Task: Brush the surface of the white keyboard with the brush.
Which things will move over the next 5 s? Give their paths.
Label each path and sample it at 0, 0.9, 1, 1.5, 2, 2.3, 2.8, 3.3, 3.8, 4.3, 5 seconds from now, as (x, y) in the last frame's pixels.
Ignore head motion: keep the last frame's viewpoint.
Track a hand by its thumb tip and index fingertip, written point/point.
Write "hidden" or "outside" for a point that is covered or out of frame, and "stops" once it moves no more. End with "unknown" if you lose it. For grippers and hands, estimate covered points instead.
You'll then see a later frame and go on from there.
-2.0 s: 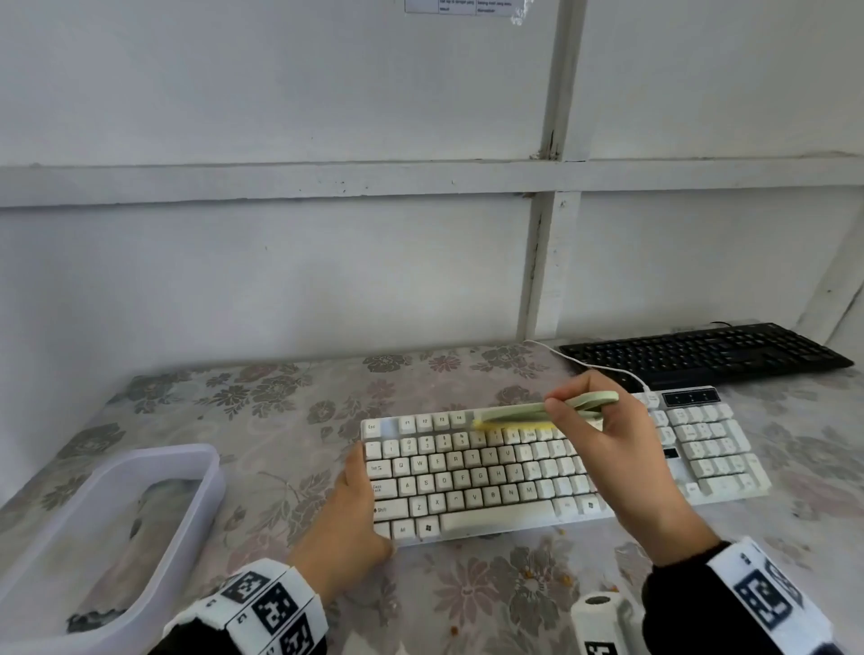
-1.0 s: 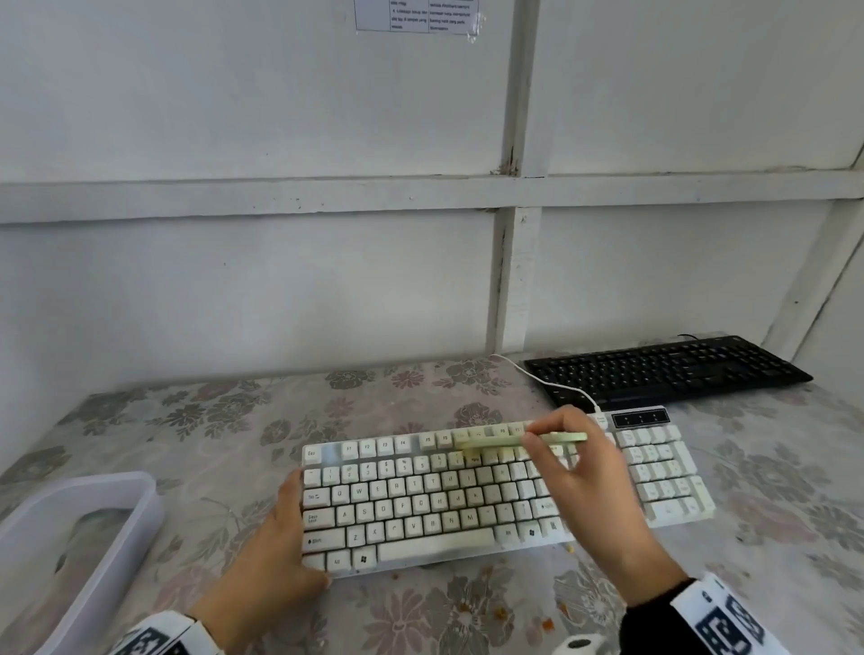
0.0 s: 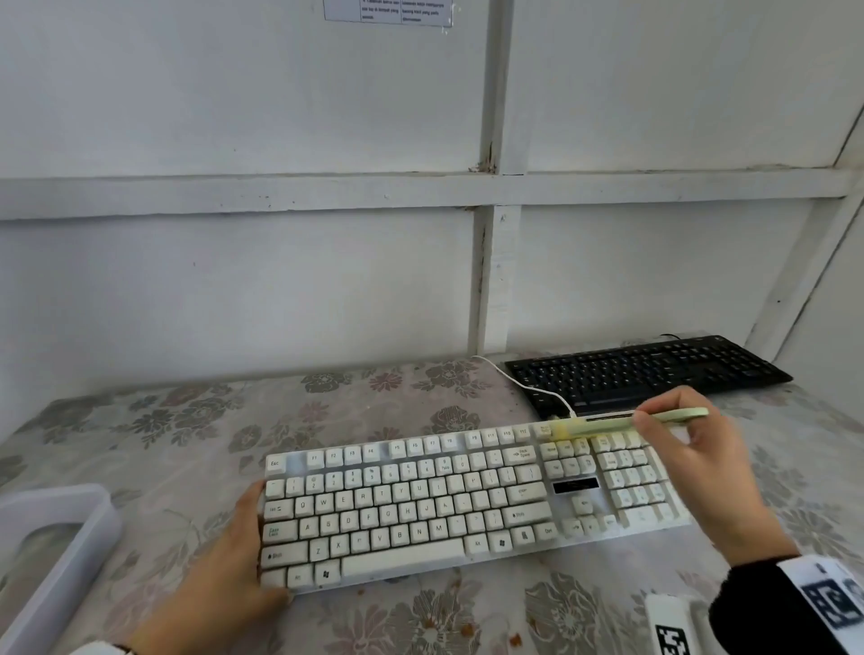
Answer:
green brush with yellow bristles: (610, 423) (420, 447) (343, 471) (323, 494) (297, 495) (350, 491) (434, 479) (409, 492) (487, 477) (529, 460) (587, 452)
left hand: (319, 580)/(298, 469) (300, 588)/(296, 478) (300, 586)/(288, 474) (304, 576)/(284, 469) (296, 582)/(281, 472) (303, 582)/(287, 471) (304, 577)/(284, 473) (300, 583)/(285, 472) (301, 582)/(290, 473) (301, 587)/(300, 483) (298, 589)/(290, 477)
right hand: (632, 414)/(635, 418) (427, 446)/(430, 444) (345, 471)/(342, 471) (336, 514)/(334, 490) (310, 502)/(307, 491) (367, 498)/(362, 480) (443, 477)/(442, 484) (425, 493)/(428, 493) (509, 476)/(512, 479) (552, 450)/(556, 453) (615, 445)/(619, 448)

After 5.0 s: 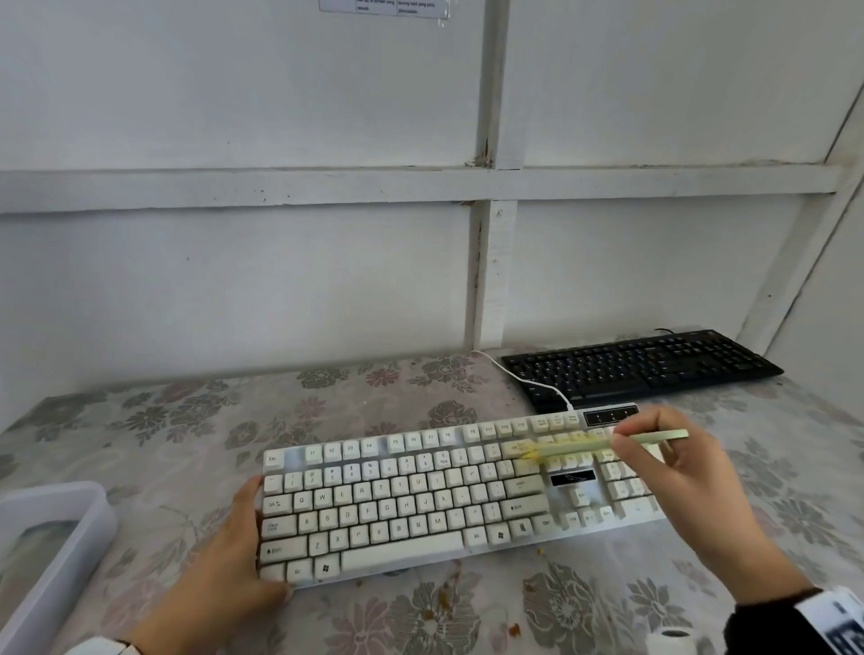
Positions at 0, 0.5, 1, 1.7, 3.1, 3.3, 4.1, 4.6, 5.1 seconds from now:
green brush with yellow bristles: (585, 444) (635, 432) (665, 423) (265, 528) (372, 510) (420, 501) (473, 488) (534, 475) (549, 480)
right hand: (612, 437)/(616, 440) (660, 423)/(667, 429) (687, 409)/(691, 413) (276, 541)/(278, 500) (387, 519)/(387, 506) (432, 507)/(437, 490) (494, 483)/(501, 486) (564, 469)/(570, 473) (574, 481)/(583, 483)

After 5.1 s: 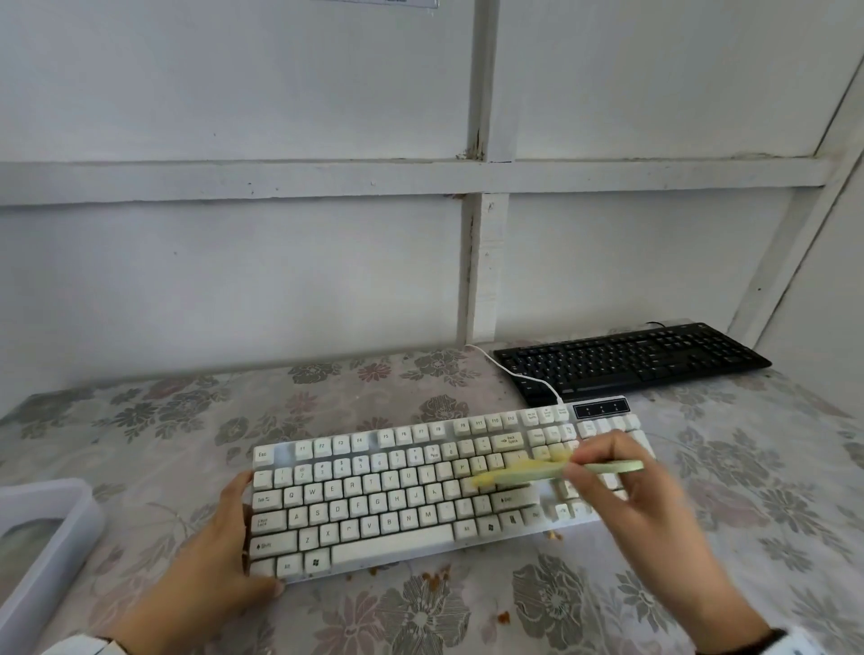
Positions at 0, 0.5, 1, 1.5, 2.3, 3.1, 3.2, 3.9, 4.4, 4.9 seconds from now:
green brush with yellow bristles: (537, 473) (634, 452) (676, 443) (685, 432) (241, 548) (309, 527) (281, 539) (416, 516) (426, 517) (508, 493)
left hand: (284, 593)/(271, 470) (285, 603)/(268, 471) (284, 599)/(268, 468) (286, 597)/(272, 470) (304, 542)/(281, 487) (288, 576)/(269, 463) (289, 577)/(268, 462) (286, 580)/(276, 469) (284, 586)/(271, 468) (285, 584)/(280, 471)
right hand: (563, 473)/(571, 475) (678, 454)/(665, 440) (696, 437)/(707, 442) (705, 429)/(716, 431) (249, 555)/(257, 535) (316, 542)/(320, 521) (298, 559)/(301, 539) (424, 524)/(431, 505) (442, 517)/(453, 515) (525, 491)/(533, 491)

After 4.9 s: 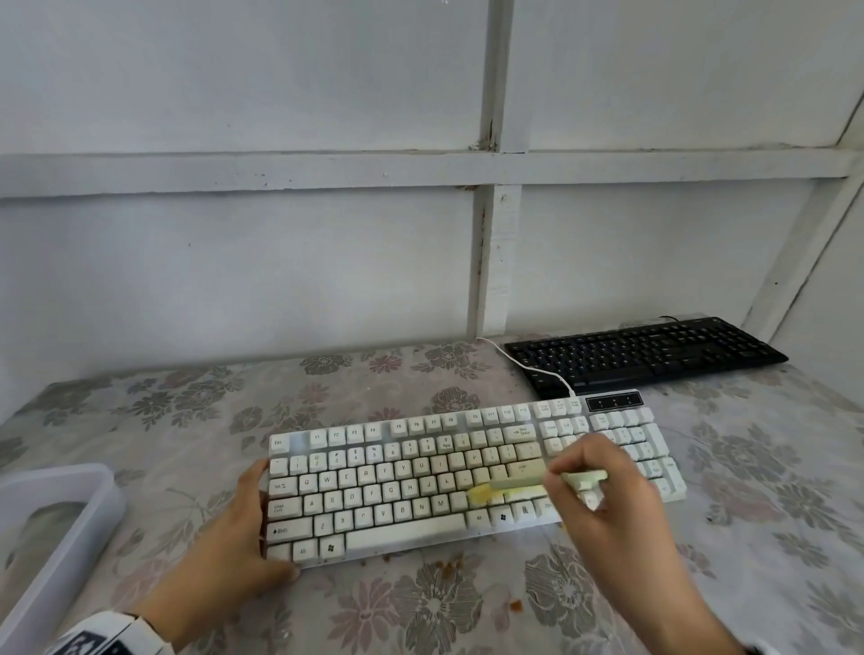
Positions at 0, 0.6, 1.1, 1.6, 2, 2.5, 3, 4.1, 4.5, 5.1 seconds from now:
green brush with yellow bristles: (522, 483) (566, 475) (655, 452) (695, 454) (728, 445) (306, 555) (343, 536) (486, 507) (510, 500) (571, 494)
left hand: (301, 569)/(295, 459) (299, 580)/(284, 456) (299, 581)/(284, 456) (300, 577)/(284, 455) (301, 580)/(284, 457) (326, 564)/(302, 460) (313, 560)/(288, 454) (301, 565)/(295, 460) stops
right hand: (539, 481)/(548, 481) (593, 471)/(603, 475) (677, 444)/(687, 447) (716, 441)/(723, 444) (748, 435)/(754, 424) (316, 579)/(321, 547) (354, 550)/(357, 526) (493, 511)/(502, 489) (516, 505)/(525, 492) (598, 492)/(607, 499)

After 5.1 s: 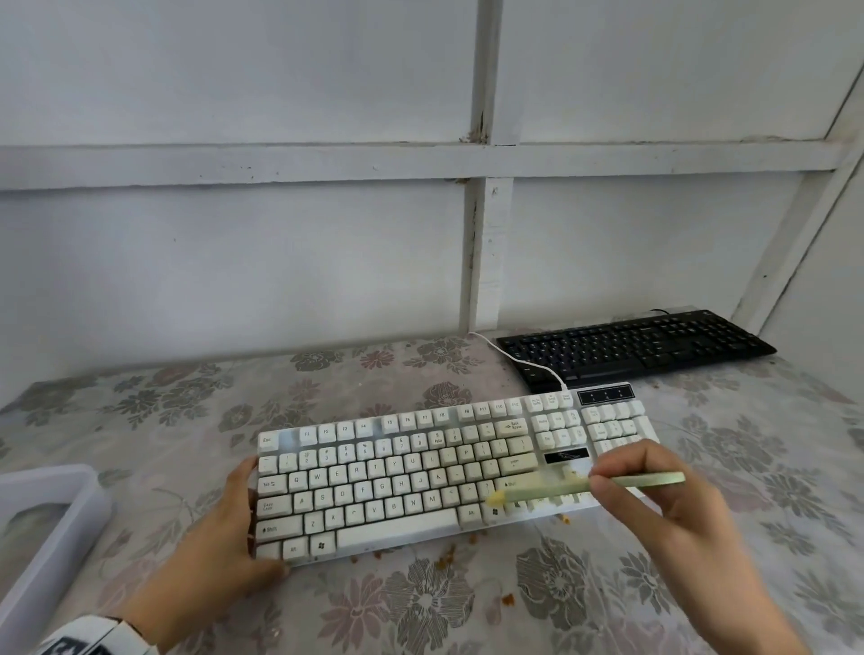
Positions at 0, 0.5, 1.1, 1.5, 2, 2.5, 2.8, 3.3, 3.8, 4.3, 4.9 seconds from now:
green brush with yellow bristles: (562, 488) (628, 479) (688, 465) (690, 465) (347, 571) (354, 566) (334, 584) (443, 550) (518, 528) (438, 547) (582, 514)
right hand: (588, 485)/(597, 493) (652, 476)/(660, 481) (720, 463)/(726, 464) (724, 459)/(730, 453) (361, 601)/(354, 583) (362, 601)/(361, 573) (325, 624)/(330, 598) (454, 577)/(451, 564) (538, 546)/(532, 534) (451, 573)/(448, 553) (599, 520)/(603, 525)

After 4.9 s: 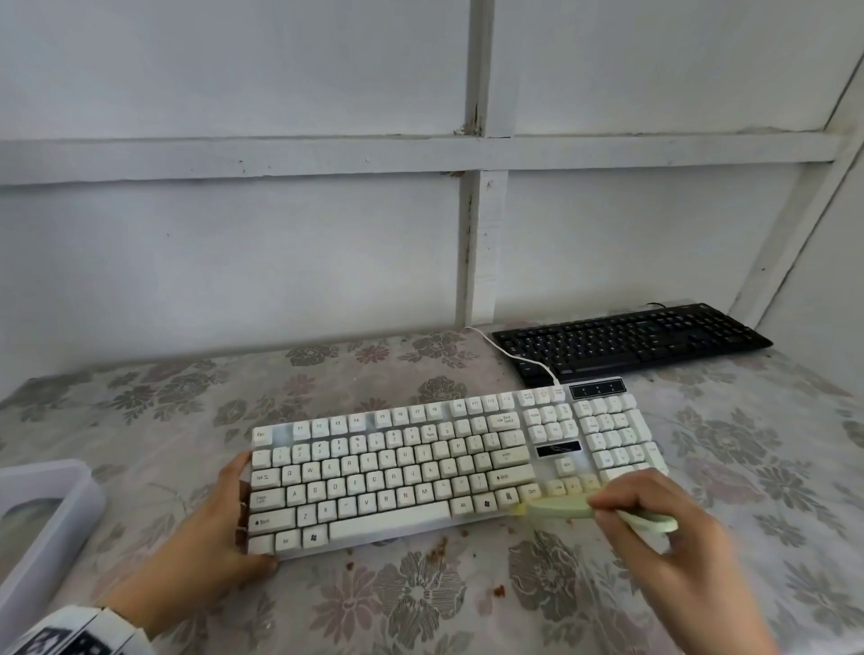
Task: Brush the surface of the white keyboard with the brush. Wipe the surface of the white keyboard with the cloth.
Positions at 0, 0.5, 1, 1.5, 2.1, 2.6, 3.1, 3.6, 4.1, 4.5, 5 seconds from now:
green brush with yellow bristles: (572, 506) (621, 501) (678, 479) (750, 475) (715, 482) (706, 508) (736, 503) (707, 494) (187, 484) outside outside
left hand: (280, 570)/(275, 452) (278, 572)/(269, 448) (276, 574)/(273, 452) (277, 573)/(271, 450) (280, 595)/(285, 453) (276, 566)/(300, 481) (270, 553)/(269, 476) (265, 514)/(271, 467) outside/(52, 485) outside outside
right hand: (590, 513)/(592, 518) (641, 511)/(640, 512) (704, 483)/(706, 479) (772, 482)/(765, 469) (740, 497)/(731, 476) (740, 499)/(704, 459) (815, 497)/(736, 472) (836, 513)/(714, 440) (206, 490)/(189, 457) outside outside

